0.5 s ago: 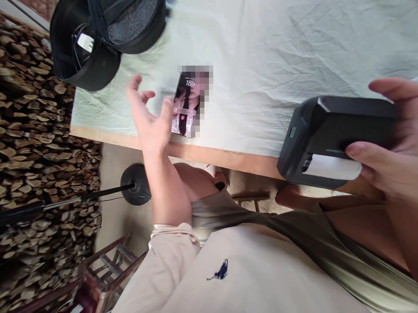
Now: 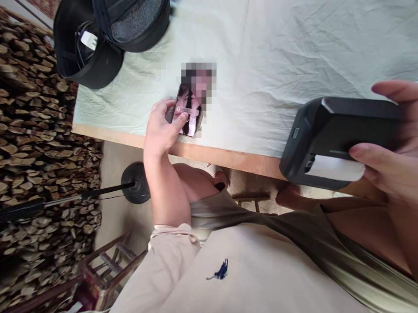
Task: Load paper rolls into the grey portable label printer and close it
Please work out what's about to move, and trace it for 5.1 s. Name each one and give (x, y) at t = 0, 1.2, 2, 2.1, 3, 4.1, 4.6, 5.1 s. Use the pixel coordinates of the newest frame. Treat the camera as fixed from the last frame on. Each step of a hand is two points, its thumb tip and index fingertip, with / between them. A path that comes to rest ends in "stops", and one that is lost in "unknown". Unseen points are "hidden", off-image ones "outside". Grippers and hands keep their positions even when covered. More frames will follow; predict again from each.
dark grey portable label printer: (338, 141) (330, 143) (318, 129) (309, 130) (296, 115) (299, 105) (295, 108) (305, 114)
white paper roll with narrow core: hidden hidden hidden hidden (296, 118) (362, 111) stops
right hand: (327, 154)/(364, 85) (325, 155)/(365, 91) (306, 144)/(347, 72) (311, 146)/(362, 56) (303, 116)/(301, 105) outside outside unknown

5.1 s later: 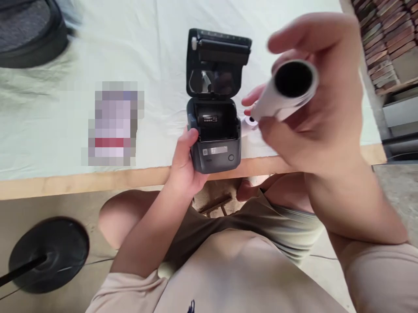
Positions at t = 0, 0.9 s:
dark grey portable label printer: (215, 129) (202, 127)
white paper roll with wide black core: (275, 101) (196, 140)
left hand: (189, 122)/(204, 124) (202, 140)/(199, 124)

